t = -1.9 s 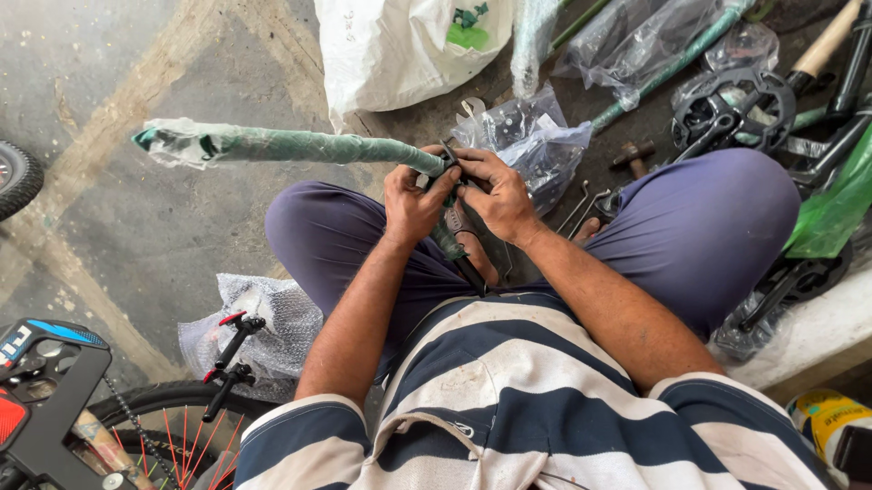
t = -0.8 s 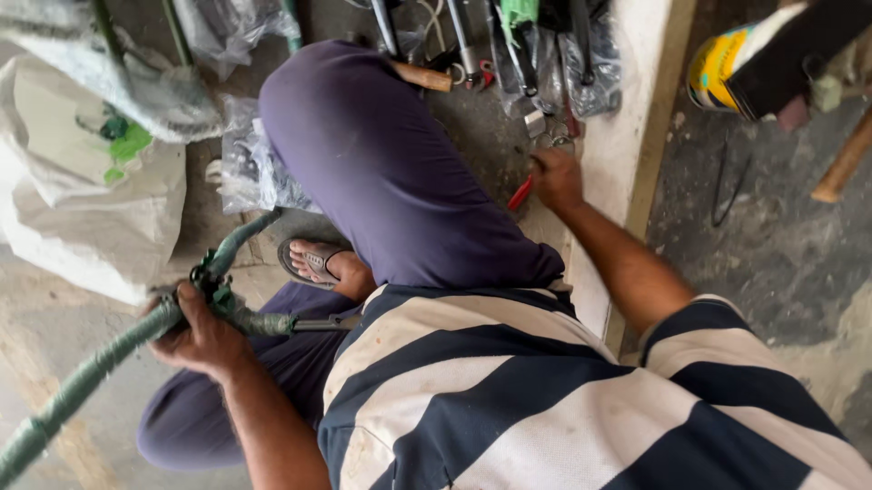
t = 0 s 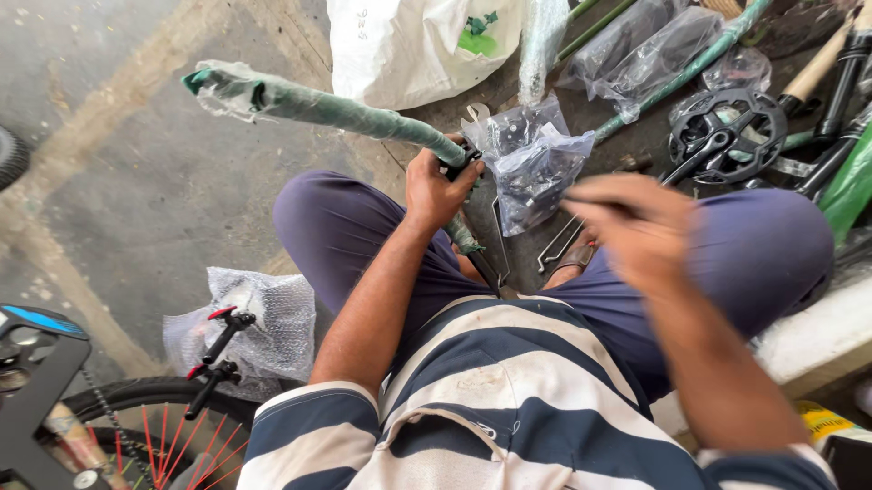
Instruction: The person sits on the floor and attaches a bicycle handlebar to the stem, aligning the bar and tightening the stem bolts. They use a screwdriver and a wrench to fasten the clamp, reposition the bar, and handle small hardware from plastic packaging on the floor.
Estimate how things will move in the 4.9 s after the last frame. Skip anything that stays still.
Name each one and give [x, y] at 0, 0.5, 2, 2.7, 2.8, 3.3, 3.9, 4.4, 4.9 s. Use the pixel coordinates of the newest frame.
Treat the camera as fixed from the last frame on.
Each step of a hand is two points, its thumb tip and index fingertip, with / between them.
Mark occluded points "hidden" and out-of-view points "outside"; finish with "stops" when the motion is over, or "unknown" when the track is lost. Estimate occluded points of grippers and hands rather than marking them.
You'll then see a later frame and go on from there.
green plastic-wrapped handlebar: [436, 143] [438, 142] [438, 145] [436, 143] [435, 142] [439, 147] [429, 173] [413, 158] [427, 152]
left hand: [481, 165]/[462, 142] [477, 166]/[461, 144] [477, 170]/[462, 145] [480, 168]/[464, 145] [478, 167]/[464, 144] [479, 167]/[462, 148] [444, 175]/[439, 161] [458, 180]/[447, 160] [471, 175]/[457, 145]
right hand: [581, 211]/[588, 199] [487, 171]/[489, 162] [474, 165]/[472, 146] [476, 160]/[465, 144] [475, 161]/[465, 146] [486, 166]/[493, 143] [665, 334]/[678, 336] [594, 336]/[597, 331] [789, 326]/[797, 311]

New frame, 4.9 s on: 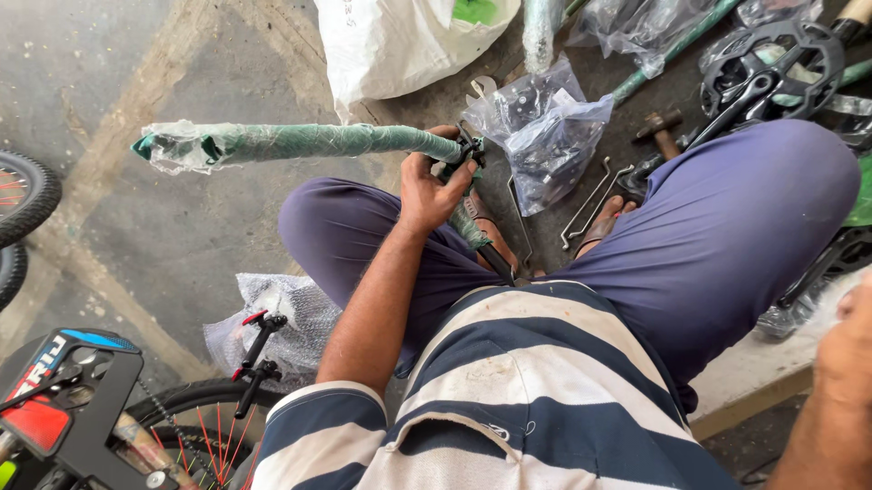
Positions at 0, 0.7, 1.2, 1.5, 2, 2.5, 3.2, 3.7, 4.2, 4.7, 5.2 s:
green plastic-wrapped handlebar: [425, 143] [427, 136] [431, 134] [432, 136] [437, 140] [439, 142] [440, 144] stops
red-handled screwdriver: hidden [532, 204] [521, 189] [524, 185] [517, 184] [524, 195] [525, 198] [524, 191] [528, 193] [526, 191] [529, 198]
left hand: [473, 163]/[456, 131] [476, 145]/[455, 124] [478, 144]/[459, 124] [481, 147]/[461, 125] [483, 150]/[465, 129] stops
right hand: [839, 291]/[848, 273] [539, 226]/[539, 196] [530, 209]/[529, 181] [534, 206]/[521, 188] [532, 209]/[540, 180] [537, 208]/[538, 190] [532, 220]/[540, 191] [544, 215]/[547, 186] [537, 206]/[541, 189] [541, 214]/[545, 195] [535, 206]/[540, 190]

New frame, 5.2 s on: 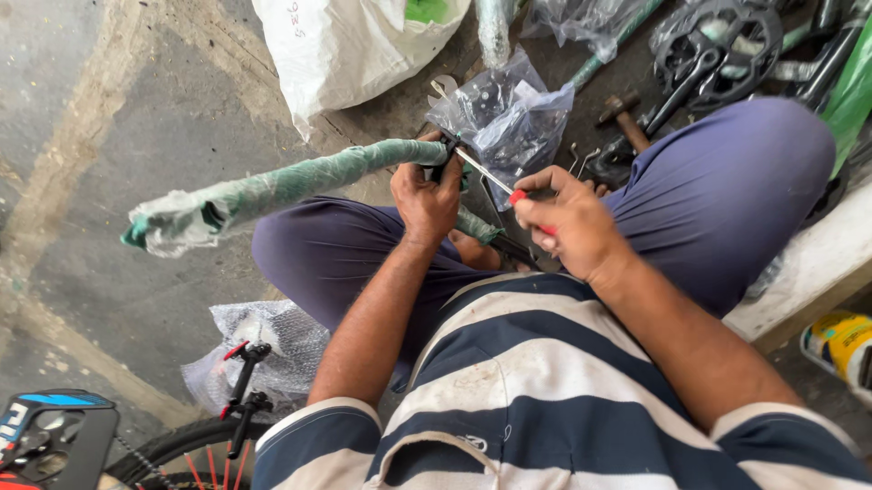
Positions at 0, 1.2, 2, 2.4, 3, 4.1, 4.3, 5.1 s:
green plastic-wrapped handlebar: [416, 152] [412, 141] [282, 139] [355, 160] [419, 206] [395, 227] [392, 222] [402, 221]
left hand: [457, 155]/[438, 135] [453, 150]/[433, 131] [280, 126]/[269, 107] [336, 152]/[340, 148] [420, 204]/[436, 205] [440, 250]/[427, 220] [439, 245]/[425, 229] [445, 251]/[422, 231]
right hand: [517, 200]/[519, 183] [508, 199]/[506, 174] [650, 241]/[651, 236] [634, 260]/[639, 253] [690, 225]/[700, 224] [473, 228]/[450, 183] [457, 255]/[436, 194] [450, 212]/[430, 197]

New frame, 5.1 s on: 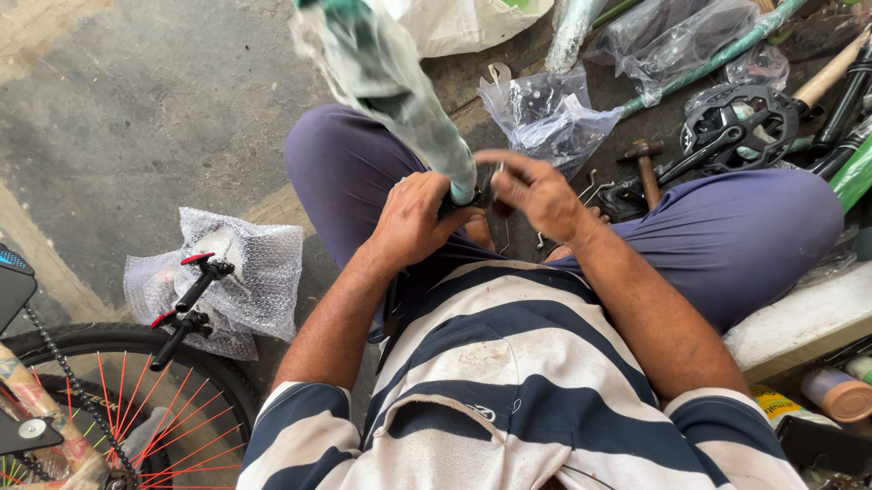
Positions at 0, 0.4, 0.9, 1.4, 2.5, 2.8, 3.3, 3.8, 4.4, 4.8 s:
green plastic-wrapped handlebar: [454, 166] [448, 158] [453, 158] [393, 68] [359, 26] [359, 29] [366, 20] stops
black-backed clear reflector: [500, 191] [492, 183] [487, 191] [426, 58] [344, 31] stops
green plastic-wrapped stem: [803, 143] [803, 143] [803, 143] [803, 143] [803, 143] [803, 143] [803, 143] [803, 143] [799, 138] [789, 96]
left hand: [473, 216]/[457, 189] [475, 208]/[464, 170] [491, 223]/[463, 176] [354, 43]/[393, 39] [300, 43]/[314, 41] [303, 24]/[337, 41] outside/[344, 28] [541, 97]/[537, 64] [567, 115]/[564, 83] [572, 115]/[567, 86]
right hand: [495, 177]/[474, 161] [458, 215]/[492, 144] [456, 208]/[484, 163] [537, 190]/[561, 156] [529, 198]/[543, 177] [626, 86]/[634, 91] [563, 108]/[589, 96] [605, 103]/[626, 107] [781, 117]/[765, 132] [841, 83]/[839, 86]

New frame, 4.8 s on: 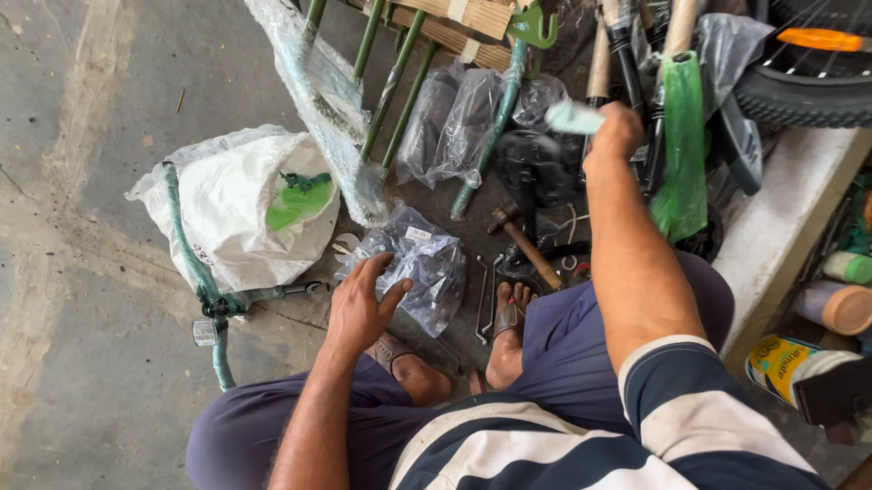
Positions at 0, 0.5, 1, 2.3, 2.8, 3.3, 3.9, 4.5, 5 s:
green plastic-wrapped stem: [578, 118] [465, 264] [389, 372] [400, 335] [401, 364] [411, 355] [401, 366] [423, 363] [443, 349]
left hand: [407, 283]/[389, 257] [400, 262]/[388, 231] [391, 365]/[368, 325] [396, 332]/[377, 299] [402, 368]/[391, 327] [448, 370]/[415, 332] [412, 388]/[399, 319] [408, 357]/[403, 319] [406, 347]/[401, 322]
right hand: [608, 85]/[611, 83] [446, 287]/[462, 267] [436, 415]/[434, 360] [411, 365]/[416, 346] [406, 380]/[420, 354] [409, 373]/[416, 344] [406, 389]/[410, 358] [417, 392]/[417, 335] [448, 352]/[430, 324]

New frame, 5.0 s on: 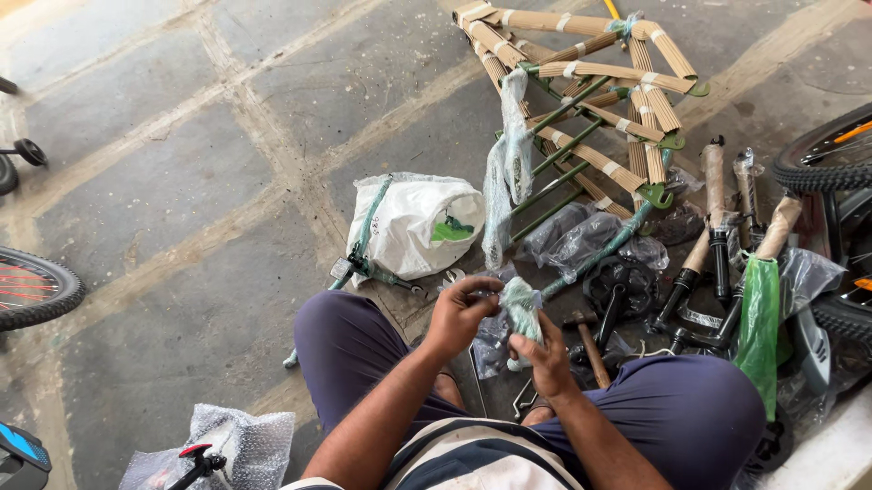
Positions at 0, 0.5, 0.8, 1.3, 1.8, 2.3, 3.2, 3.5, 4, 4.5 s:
green plastic-wrapped stem: [522, 316] [521, 320] [524, 324] [528, 348] [538, 340] [552, 342] [544, 339] [532, 328] [513, 357] [511, 369]
scrap of green wrapping: hidden hidden hidden hidden hidden hidden hidden hidden [528, 334] [511, 341]
left hand: [499, 300]/[504, 285] [506, 302]/[513, 277] [506, 300]/[511, 285] [510, 301]/[512, 300] [506, 310]/[515, 305] [525, 315]/[530, 310] [522, 331]/[532, 314] [542, 349]/[529, 315] [520, 354]/[519, 333] [503, 345]/[526, 347]
right hand: [516, 338]/[510, 320] [520, 341]/[508, 319] [527, 340]/[513, 319] [553, 362]/[510, 351] [567, 337]/[533, 318] [579, 334]/[565, 335] [582, 322]/[559, 315] [563, 352]/[544, 325] [525, 339]/[529, 324] [518, 356]/[525, 342]

